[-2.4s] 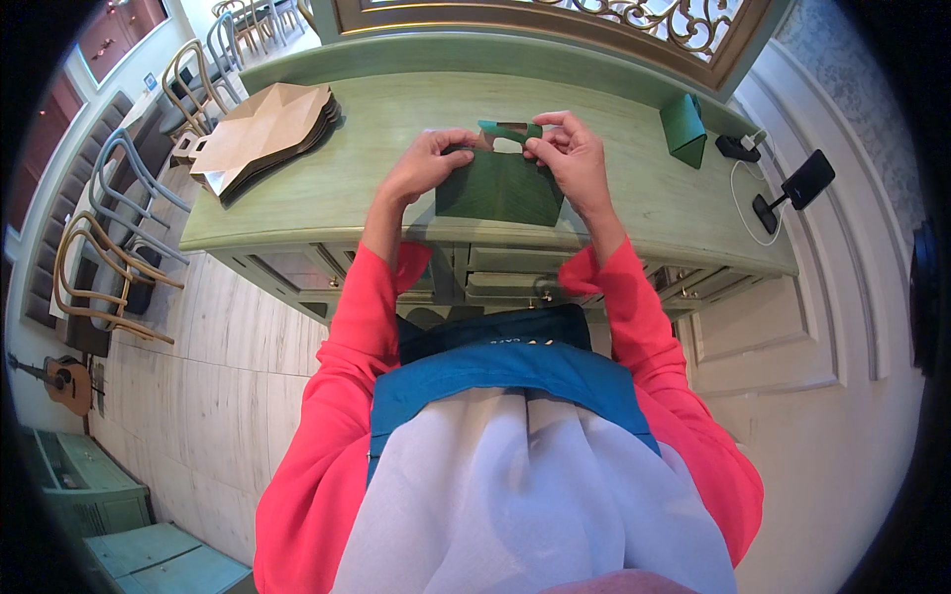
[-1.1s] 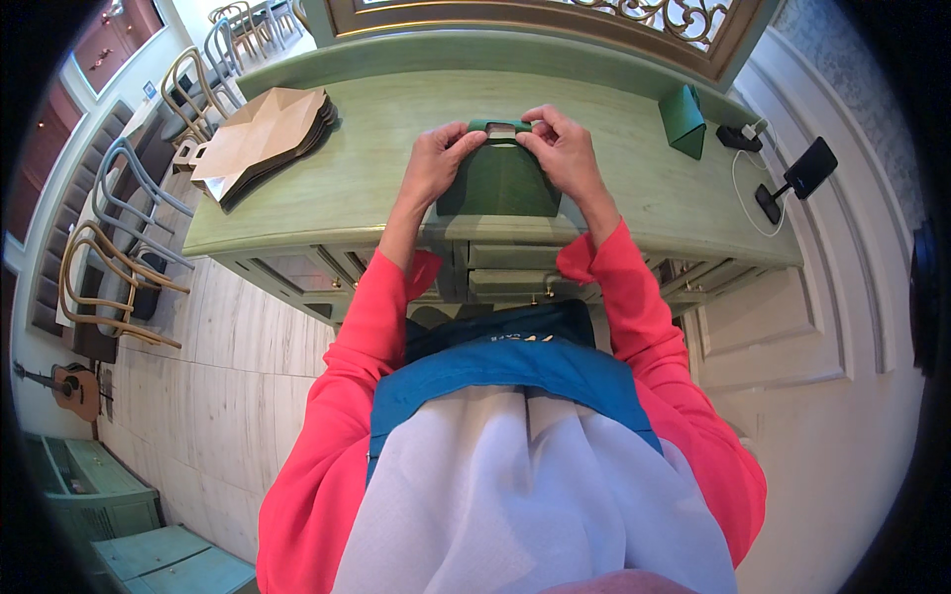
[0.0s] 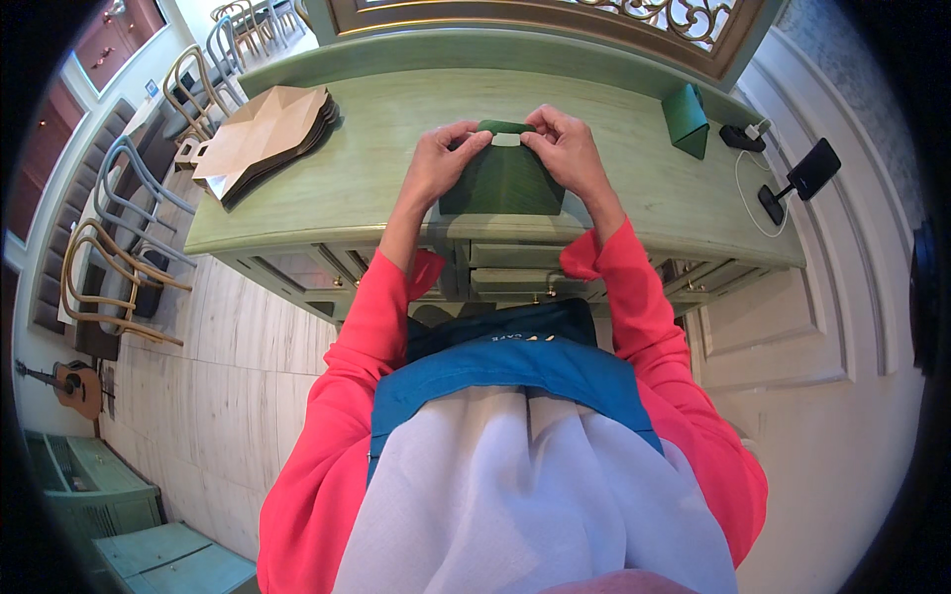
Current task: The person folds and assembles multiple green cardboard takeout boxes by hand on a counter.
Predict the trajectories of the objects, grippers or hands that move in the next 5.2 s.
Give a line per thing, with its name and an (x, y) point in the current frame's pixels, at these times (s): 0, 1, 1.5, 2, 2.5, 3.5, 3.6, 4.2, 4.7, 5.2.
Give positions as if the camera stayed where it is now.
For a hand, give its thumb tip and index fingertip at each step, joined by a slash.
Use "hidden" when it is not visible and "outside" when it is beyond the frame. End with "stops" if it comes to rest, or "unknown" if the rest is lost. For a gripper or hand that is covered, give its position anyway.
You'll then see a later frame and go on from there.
green cardboard takeout box: (502, 175) (520, 180) (637, 122) (672, 113) stops
green foldable takeout box with brown inside: (262, 135) (262, 135) (262, 135) (262, 135) (262, 135) (255, 134) (252, 133) (406, 106) (495, 170) (490, 167)
left hand: (487, 139)/(484, 133) (501, 146)/(495, 128) (456, 184)/(444, 160) (461, 185)/(454, 177) (445, 164)/(443, 150) (309, 124)/(303, 124) (304, 125)/(303, 127) (374, 170)/(379, 163) (405, 236)/(407, 214) (365, 153)/(365, 119)
right hand: (524, 134)/(528, 129) (528, 135)/(537, 135) (658, 96)/(658, 97) (684, 94)/(690, 87) (619, 126)/(627, 115) (629, 136)/(634, 137) (629, 137)/(634, 138) (630, 135)/(634, 138) (600, 155)/(597, 144) (586, 189)/(581, 170)

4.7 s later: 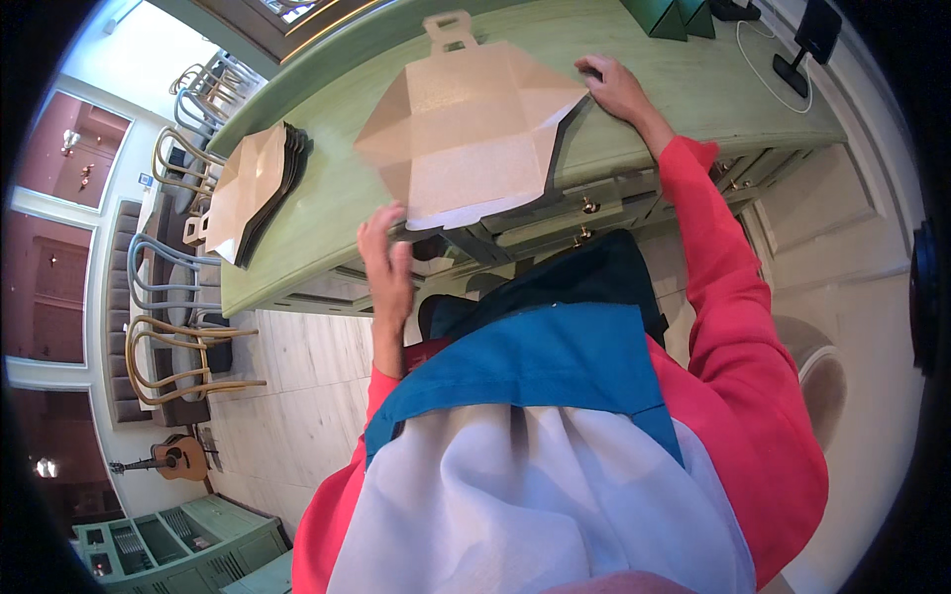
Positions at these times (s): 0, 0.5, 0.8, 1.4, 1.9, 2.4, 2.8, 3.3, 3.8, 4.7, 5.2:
green foldable takeout box with brown inside: (470, 134) (471, 128) (477, 139) (481, 117) (468, 141) (472, 137) (479, 135) (475, 137) (473, 138) (452, 138) (457, 149)
left hand: (404, 233)/(400, 210) (350, 159)/(338, 125) (382, 158)/(371, 114) (437, 160)/(410, 124) (416, 141)/(403, 129) (363, 155)/(398, 140) (403, 132)/(417, 126) (434, 134)/(422, 110) (465, 181)/(404, 131) (441, 168)/(417, 134) (456, 172)/(396, 110)
right hand: (591, 73)/(584, 62) (584, 117)/(572, 97) (578, 121)/(572, 106) (553, 123)/(556, 87) (552, 167)/(535, 109) (523, 171)/(533, 110) (524, 158)/(529, 110) (513, 162)/(533, 101) (517, 145)/(534, 95) (516, 91)/(526, 18) (476, 118)/(453, 78)

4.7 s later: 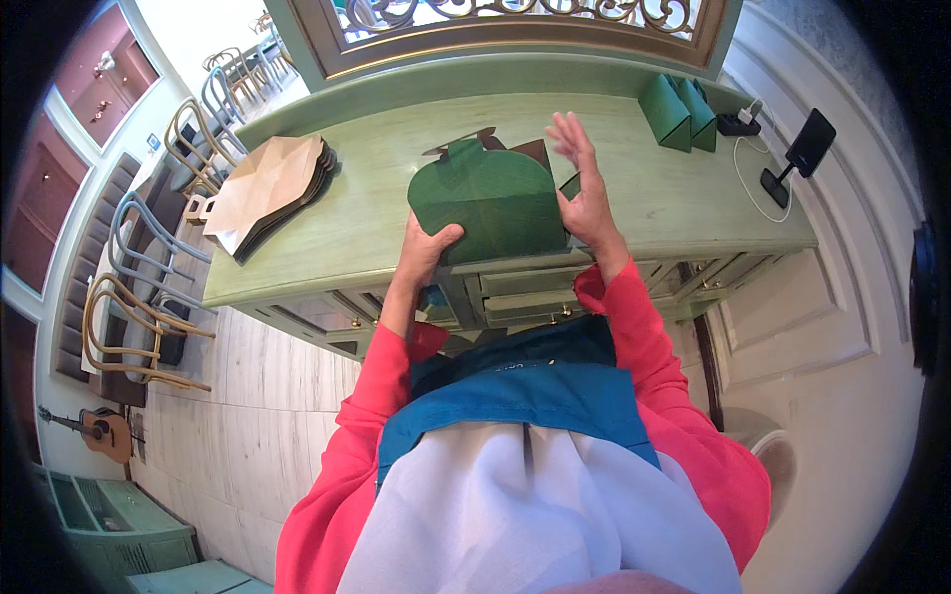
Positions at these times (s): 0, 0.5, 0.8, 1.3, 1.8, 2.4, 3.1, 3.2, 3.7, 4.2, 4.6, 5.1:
green foldable takeout box with brown inside: (487, 200) (494, 211) (495, 213) (495, 212) (496, 214) (507, 214) (507, 216) (508, 216) (510, 216) (496, 212) (481, 204) (486, 197)
left hand: (460, 226)/(440, 190) (476, 232)/(432, 163) (480, 242)/(439, 171) (467, 230)/(462, 204) (471, 221)/(446, 184) (488, 224)/(442, 157) (485, 235)/(481, 185) (486, 229)/(479, 183) (486, 219)/(478, 176) (468, 218)/(462, 183) (462, 209)/(461, 182) (450, 181)/(456, 160)
right hand: (543, 173)/(571, 114) (508, 188)/(500, 149) (503, 180)/(486, 163) (504, 188)/(488, 172) (515, 213)/(498, 188) (530, 205)/(516, 184) (527, 210)/(517, 187) (530, 206)/(521, 183) (558, 224)/(553, 187) (531, 209)/(546, 169) (509, 217)/(502, 202) (516, 207)/(510, 198)

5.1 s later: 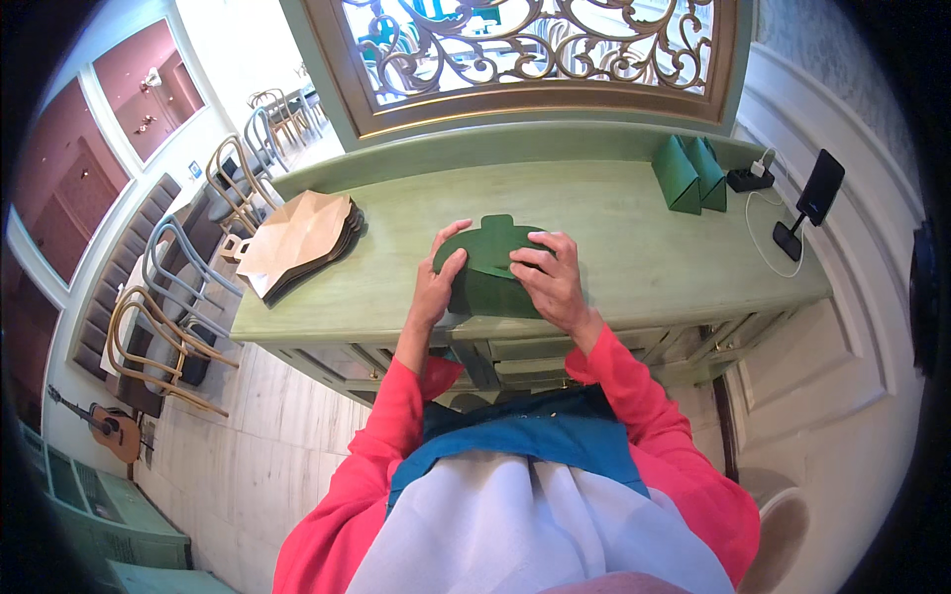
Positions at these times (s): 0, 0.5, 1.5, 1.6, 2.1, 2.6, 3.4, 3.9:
left hand: (462, 252)/(469, 231) (454, 241)/(466, 234) (461, 255)/(460, 245) (460, 253)/(462, 247) (454, 251)/(461, 244) (498, 269)/(483, 256) (444, 231)/(453, 223) (448, 236)/(463, 232)
right hand: (521, 279)/(515, 271) (518, 278)/(515, 277) (531, 261)/(534, 247) (532, 254)/(533, 247) (537, 227)/(536, 236) (518, 221)/(509, 208) (533, 267)/(531, 241) (528, 277)/(527, 239)

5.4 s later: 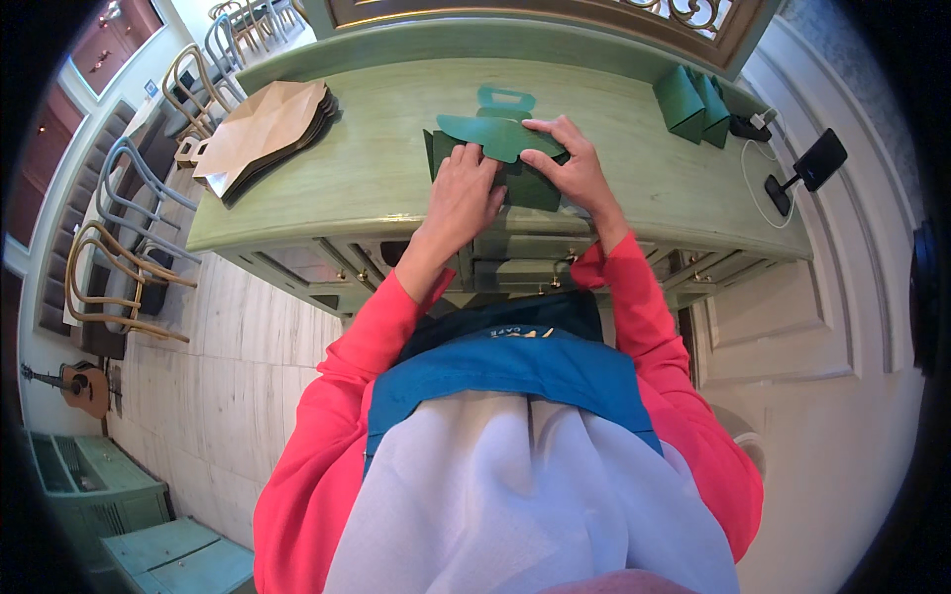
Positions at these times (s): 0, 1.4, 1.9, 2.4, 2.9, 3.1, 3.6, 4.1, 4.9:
green foldable takeout box with brown inside: (498, 160) (494, 155) (495, 155) (491, 155) (487, 156) (487, 157) (485, 154) (482, 152) (477, 148)
left hand: (500, 190)/(500, 160) (498, 195)/(500, 168) (483, 180)/(479, 160) (452, 136)/(442, 117) (446, 135)/(449, 118) (445, 134)/(446, 117) (492, 200)/(487, 170) (491, 192)/(489, 165) (485, 172)/(478, 162)
right hand: (523, 156)/(529, 126) (520, 146)/(532, 115) (515, 152)/(530, 119) (511, 151)/(525, 118) (513, 155)/(520, 121) (512, 168)/(516, 123) (513, 160)/(518, 118) (507, 151)/(516, 111) (490, 143)/(509, 105)

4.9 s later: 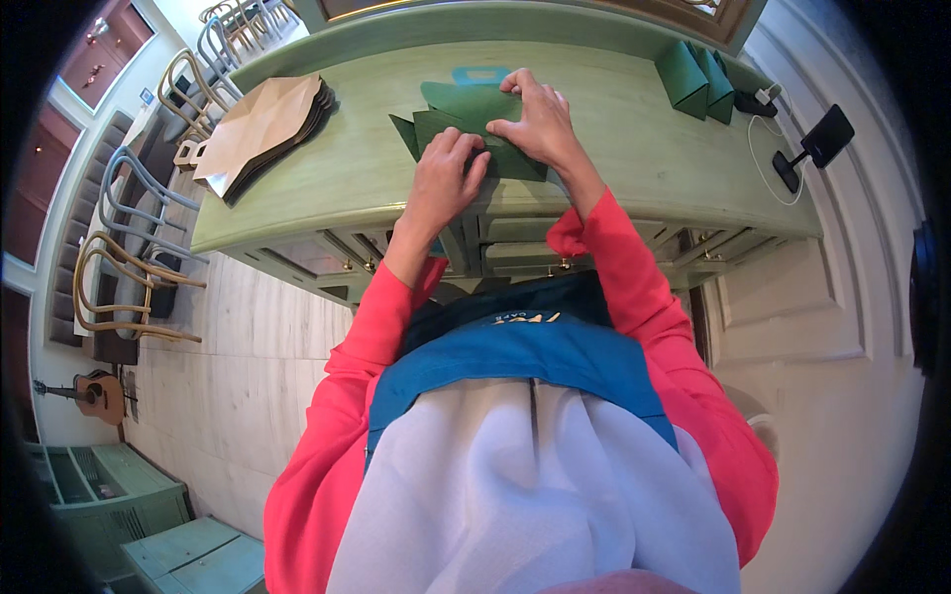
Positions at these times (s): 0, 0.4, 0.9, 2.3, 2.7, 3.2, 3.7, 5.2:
left hand: (486, 155)/(479, 145) (485, 136)/(472, 137) (438, 129)/(402, 112) (460, 172)/(449, 141) (472, 169)/(470, 141) (476, 166)/(471, 143) (479, 162)/(470, 141) (458, 154)/(459, 129)
right hand: (490, 125)/(508, 86) (494, 127)/(511, 90) (486, 120)/(509, 92) (493, 117)/(509, 92) (499, 131)/(499, 94) (494, 127)/(496, 90) (494, 125)/(497, 91) (475, 130)/(489, 88)

